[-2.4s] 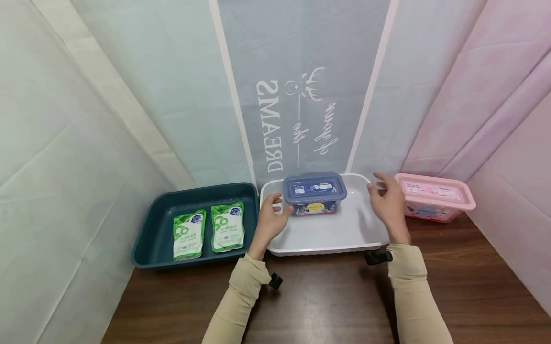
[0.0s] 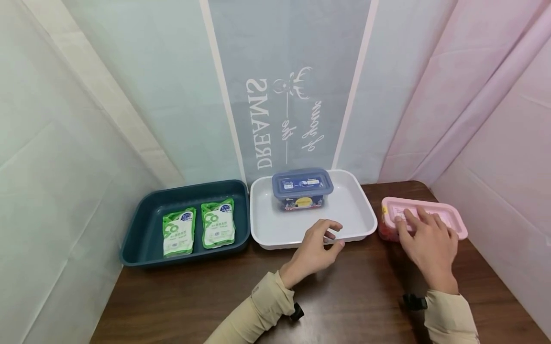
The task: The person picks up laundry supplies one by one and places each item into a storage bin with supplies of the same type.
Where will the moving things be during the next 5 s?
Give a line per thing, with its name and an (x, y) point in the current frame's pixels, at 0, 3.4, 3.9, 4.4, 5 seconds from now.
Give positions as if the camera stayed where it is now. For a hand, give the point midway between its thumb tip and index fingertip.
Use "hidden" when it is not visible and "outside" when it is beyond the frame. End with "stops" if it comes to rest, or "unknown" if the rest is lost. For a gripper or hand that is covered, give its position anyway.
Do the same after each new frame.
pink lidded laundry pod box: (422, 222) (422, 226) (379, 218) (352, 210) (331, 207)
left hand: (349, 238) (381, 226) (342, 217) (318, 210) (299, 209)

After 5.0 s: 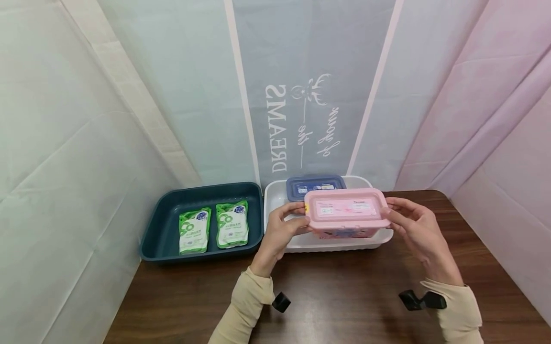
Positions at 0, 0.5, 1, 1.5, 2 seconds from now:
pink lidded laundry pod box: (346, 213) (330, 213) (324, 219) stops
left hand: (313, 214) (300, 214) (296, 217) stops
right hand: (391, 209) (369, 209) (362, 214) stops

